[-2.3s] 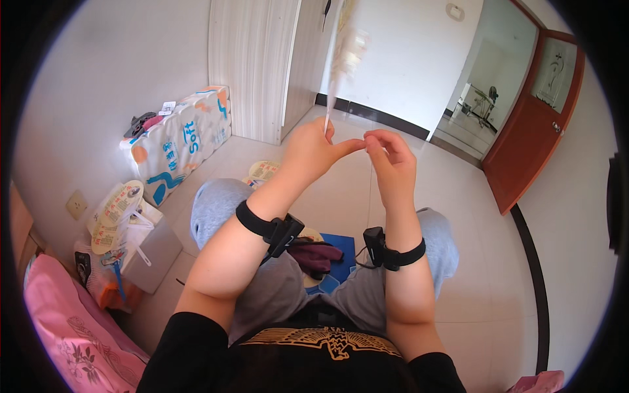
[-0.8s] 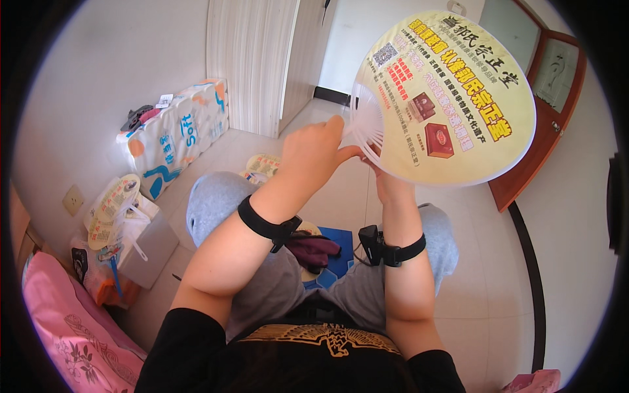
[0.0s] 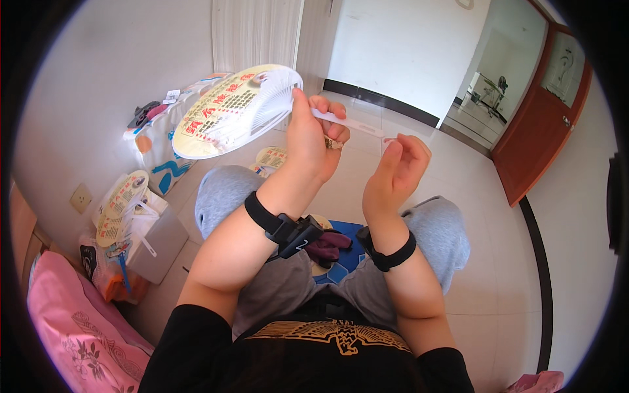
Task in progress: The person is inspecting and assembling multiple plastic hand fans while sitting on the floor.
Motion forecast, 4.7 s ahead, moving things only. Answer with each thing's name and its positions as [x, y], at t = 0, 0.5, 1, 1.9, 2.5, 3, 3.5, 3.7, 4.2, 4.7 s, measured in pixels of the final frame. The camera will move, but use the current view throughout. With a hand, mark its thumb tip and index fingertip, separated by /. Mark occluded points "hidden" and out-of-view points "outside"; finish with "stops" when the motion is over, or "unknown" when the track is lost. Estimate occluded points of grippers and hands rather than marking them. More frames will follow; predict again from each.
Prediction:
round yellow plastic fan with torn paper: [246, 111] [234, 121] [233, 112] [254, 63] [236, 79] [214, 122] [217, 121] [217, 121] [213, 125] [217, 131]
left hand: [295, 87]/[322, 106] [302, 93]/[327, 111] [298, 82]/[324, 103] [382, 121]/[344, 128] [355, 91]/[346, 124] [303, 81]/[328, 113] [298, 80]/[321, 106] [300, 81]/[323, 108] [310, 83]/[327, 112] [335, 96]/[349, 128]
right hand: [385, 141]/[393, 133] [340, 147]/[375, 132] [329, 157]/[374, 114] [390, 132]/[398, 123] [383, 137]/[390, 129] [341, 161]/[336, 151] [352, 157]/[345, 143] [342, 156]/[343, 146] [344, 157]/[343, 149] [348, 159]/[357, 154]

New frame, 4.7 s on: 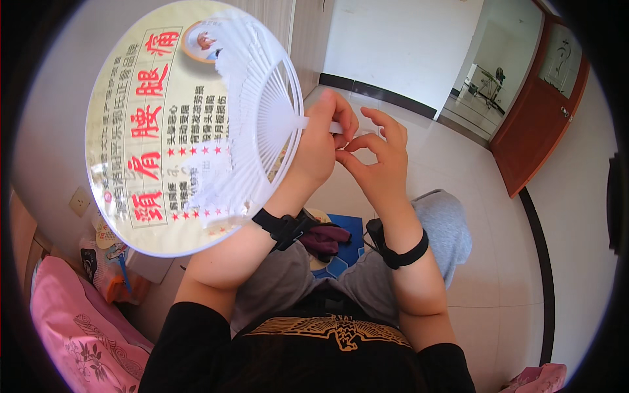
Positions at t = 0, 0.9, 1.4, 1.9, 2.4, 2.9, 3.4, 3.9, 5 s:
round yellow plastic fan with torn paper: [208, 128] [321, 38] [379, 56] [374, 57] [405, 114] [372, 148] [364, 155] [357, 161] [350, 179]
left hand: [325, 88]/[342, 120] [354, 100]/[341, 115] [318, 73]/[320, 73] [325, 73]/[327, 73] [356, 118]/[354, 115] [350, 116]/[345, 113] [346, 118]/[342, 113] [343, 122]/[339, 118] [346, 135]/[341, 132]
right hand: [342, 151]/[351, 146] [328, 146]/[319, 145] [342, 133]/[341, 124] [339, 135]/[337, 128] [388, 113]/[399, 105] [397, 110]/[400, 101] [382, 118]/[386, 109] [375, 123]/[378, 115] [371, 131]/[374, 121]

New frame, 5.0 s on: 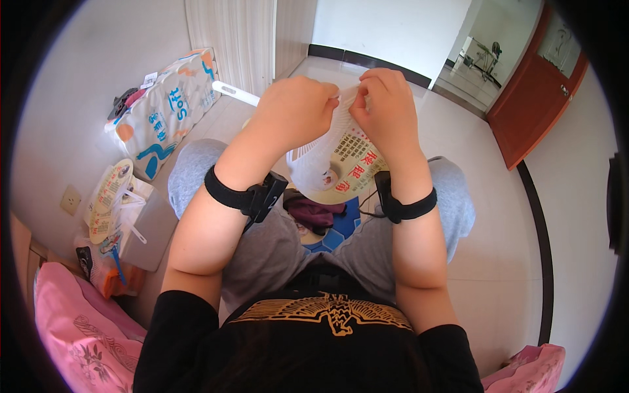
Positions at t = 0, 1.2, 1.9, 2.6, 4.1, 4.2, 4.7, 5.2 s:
round yellow plastic fan with torn paper: [340, 145] [336, 140] [339, 132] [335, 139] [339, 146] stops
left hand: [333, 98]/[328, 96] [331, 101]/[328, 98] [326, 86]/[320, 85] [330, 94]/[326, 94] [331, 96]/[325, 97] [334, 96]/[327, 98] [333, 100]/[328, 100] [334, 103]/[329, 101]
right hand: [361, 93]/[363, 83] [358, 104]/[364, 102] [362, 91]/[363, 83] [358, 94]/[359, 88] [370, 96]/[372, 88] [369, 100]/[370, 88] [368, 97]/[367, 92] [370, 101]/[372, 94]

